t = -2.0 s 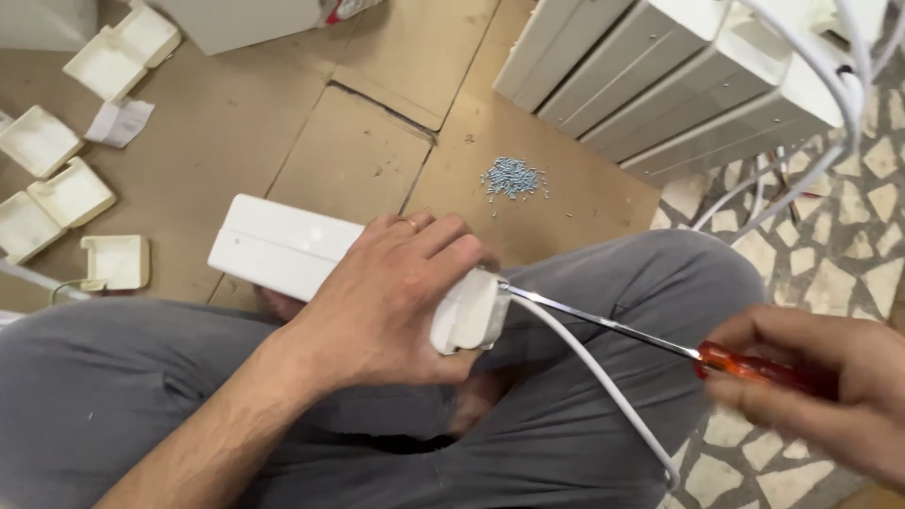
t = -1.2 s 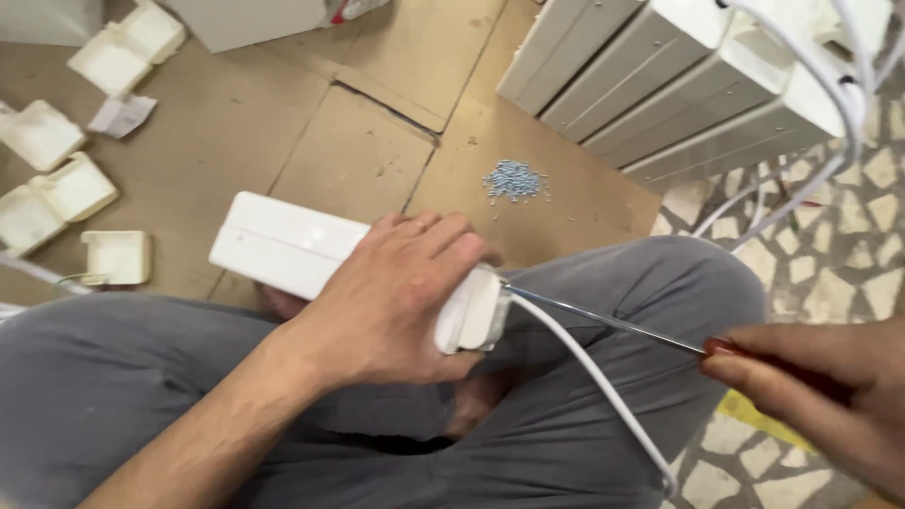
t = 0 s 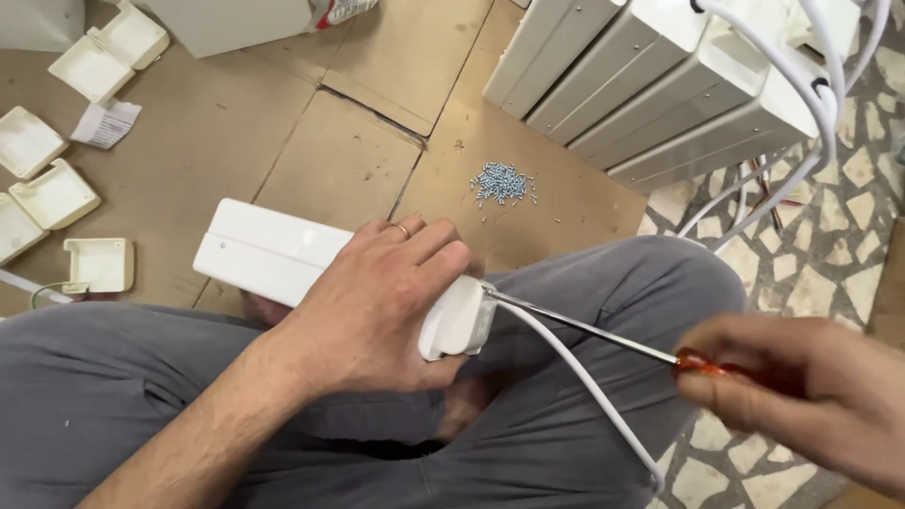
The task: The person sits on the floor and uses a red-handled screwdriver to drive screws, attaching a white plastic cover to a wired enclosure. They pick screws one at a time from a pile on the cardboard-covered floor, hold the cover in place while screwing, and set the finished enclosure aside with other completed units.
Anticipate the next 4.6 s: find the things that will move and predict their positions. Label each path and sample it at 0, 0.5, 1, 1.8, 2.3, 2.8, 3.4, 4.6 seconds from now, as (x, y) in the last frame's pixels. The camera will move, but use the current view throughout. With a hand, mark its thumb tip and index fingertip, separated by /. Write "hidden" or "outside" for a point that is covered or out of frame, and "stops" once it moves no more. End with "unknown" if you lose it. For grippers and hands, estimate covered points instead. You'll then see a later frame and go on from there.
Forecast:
white enclosure with cover and cable: (338, 274) (342, 271) (341, 272) (338, 272) (343, 271) (361, 284) stops
red-handled screwdriver: (659, 355) (663, 345) (672, 344) (661, 357) (657, 353) (632, 231) (598, 56) (584, 248)
left hand: (453, 355)/(468, 279) (450, 352)/(462, 275) (452, 354)/(468, 271) (449, 354)/(464, 272) (459, 362)/(470, 262) (476, 171)/(464, 154) (494, 187)/(480, 180) (405, 141)/(426, 147)
right hand: (697, 395)/(700, 382) (703, 387)/(697, 333) (713, 384)/(709, 326) (700, 371)/(693, 355) (709, 380)/(699, 375) unknown

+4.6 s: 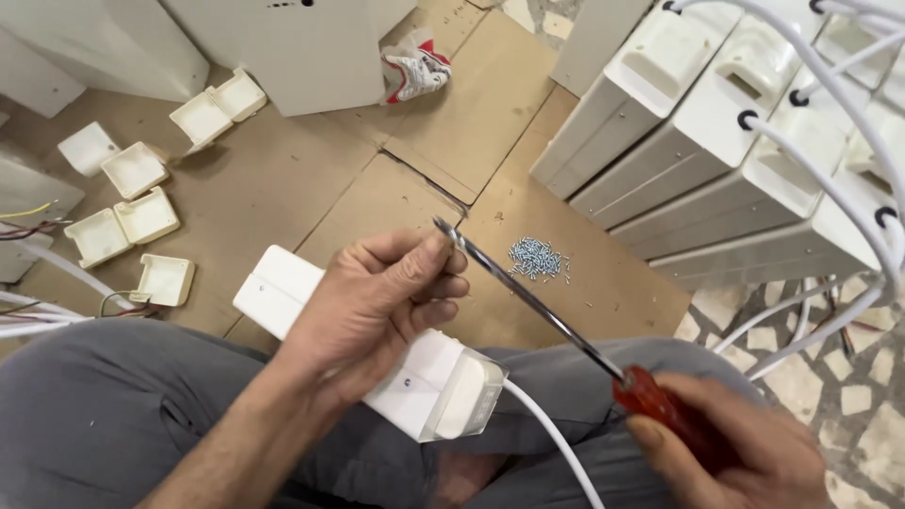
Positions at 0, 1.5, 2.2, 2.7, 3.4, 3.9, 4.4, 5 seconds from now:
white enclosure with cover and cable: (371, 346) (371, 346) (358, 319) (366, 300) (395, 335) (404, 347) stops
red-handled screwdriver: (597, 358) (599, 418) (683, 405) (681, 490) (687, 484) (680, 475) (660, 441) (662, 444)
small silver screw: (441, 223) (460, 295) (558, 248) (513, 385) (527, 378) (520, 376) (509, 382) (509, 384)
left hand: (428, 244)/(448, 249) (443, 274)/(454, 275) (443, 414)/(475, 338) (455, 388)/(473, 324) (446, 378)/(481, 337) (459, 378)/(492, 328) (460, 378)/(498, 329) (456, 377)/(505, 325)
right hand: (638, 423)/(658, 380) (662, 477)/(646, 466) (748, 488)/(736, 462) outside/(739, 494) outside/(736, 498) outside/(727, 485) (712, 498)/(695, 438) (711, 498)/(695, 438)

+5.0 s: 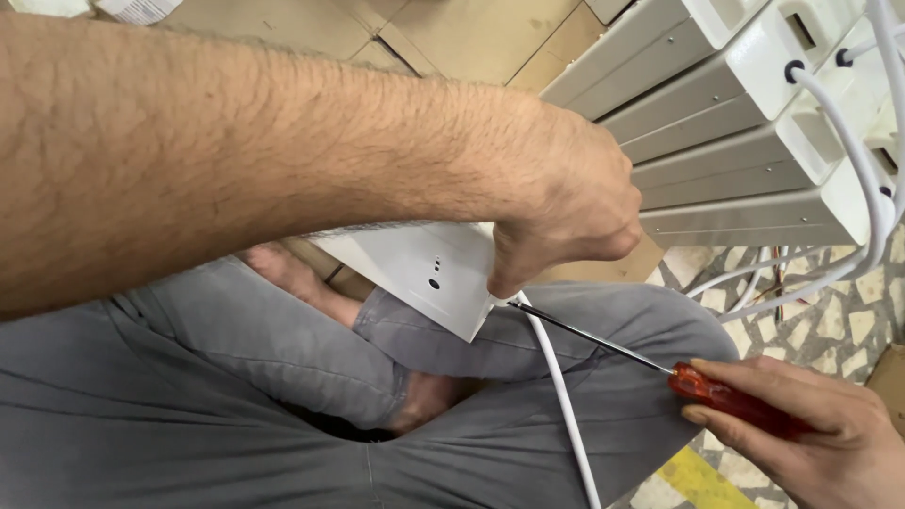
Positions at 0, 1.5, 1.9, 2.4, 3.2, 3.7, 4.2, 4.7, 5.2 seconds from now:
white enclosure with cover and cable: (413, 257) (347, 210) (351, 217) (355, 216) (348, 213) (346, 210) (348, 212) (346, 216) (340, 215)
red-handled screwdriver: (660, 369) (628, 409) (611, 439) (615, 439) (621, 418) (616, 434) (620, 429) (616, 427) (607, 434)
left hand: (487, 276)/(542, 230) (452, 338)/(506, 262) (440, 351)/(504, 248) (451, 344)/(509, 242) stops
right hand: (701, 418)/(696, 364) (668, 444)/(688, 405) (645, 483)/(655, 447) (652, 475)/(664, 442) (662, 443)/(666, 420) (647, 475)/(650, 465) (666, 447)/(666, 438) (659, 454)/(657, 438) (650, 463)/(656, 451)

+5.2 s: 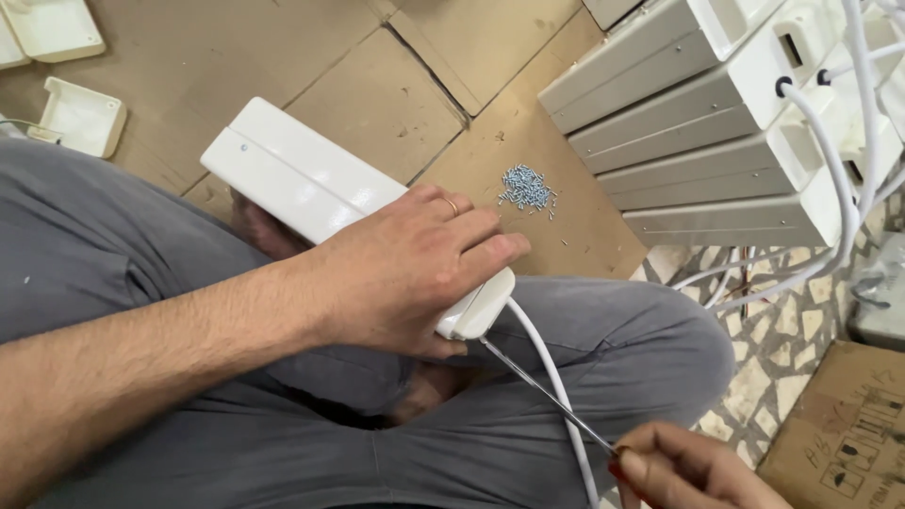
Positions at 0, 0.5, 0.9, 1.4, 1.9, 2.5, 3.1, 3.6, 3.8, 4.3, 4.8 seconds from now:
red-handled screwdriver: (595, 438) (604, 436) (601, 437) (603, 435) (605, 436) (612, 427) (610, 435) (611, 425) (603, 430) (589, 434) (671, 398)
right hand: (636, 470)/(640, 457) (646, 455)/(648, 434) (648, 457)/(649, 443) (640, 465)/(643, 451) (640, 470)/(654, 452) (641, 459)/(663, 434) (637, 459)/(649, 435) (639, 458)/(641, 436) (621, 458)/(640, 432) (627, 464)/(620, 451) (695, 444)/(696, 390)

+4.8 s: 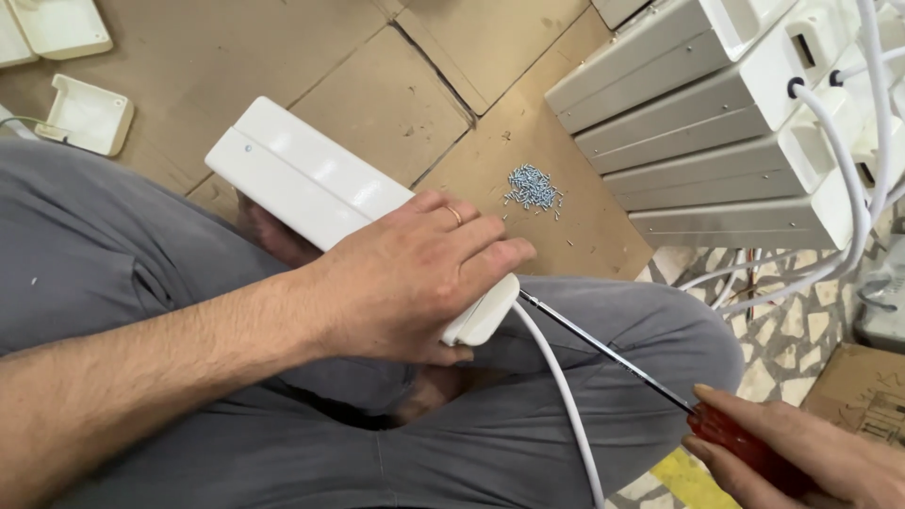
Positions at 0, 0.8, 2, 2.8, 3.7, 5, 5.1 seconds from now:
red-handled screwdriver: (674, 400) (675, 386) (677, 385) (663, 388) (674, 388) (613, 436) (606, 429)
left hand: (461, 361)/(528, 249) (437, 334)/(487, 240) (445, 335)/(491, 244) (440, 337)/(492, 252) (439, 339)/(496, 251) (445, 336)/(503, 240) (445, 336)/(500, 239)
right hand: (699, 446)/(699, 392) (727, 425)/(727, 403) (709, 423)/(722, 372) (702, 423)/(701, 397) (699, 437)/(704, 392) (635, 469)/(646, 440) (630, 477)/(631, 446)

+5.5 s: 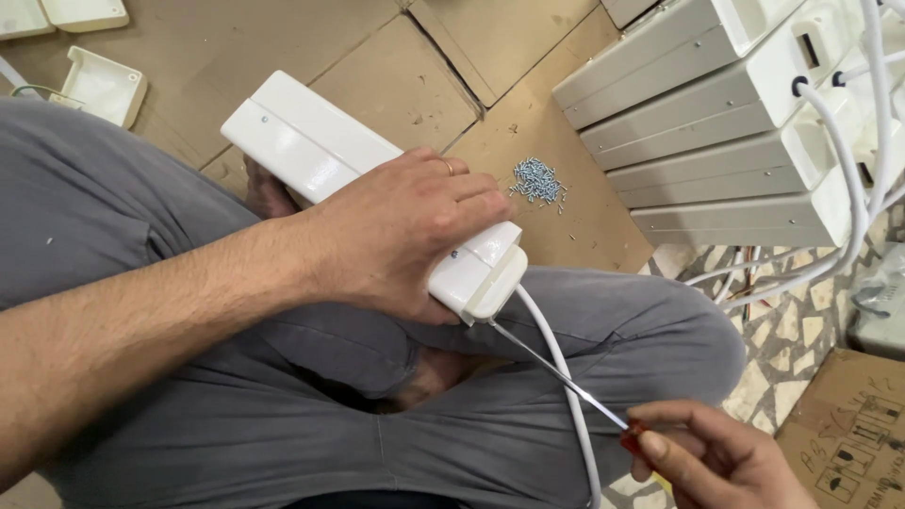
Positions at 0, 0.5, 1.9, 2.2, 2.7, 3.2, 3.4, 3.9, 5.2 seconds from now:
right hand: (648, 447)/(644, 417) (638, 446)/(647, 408) (649, 445)/(659, 408) (646, 444)/(642, 441) (655, 449)/(652, 433) (658, 486)/(655, 473) (667, 432)/(657, 446) (651, 452)/(651, 440) (651, 452)/(649, 445)

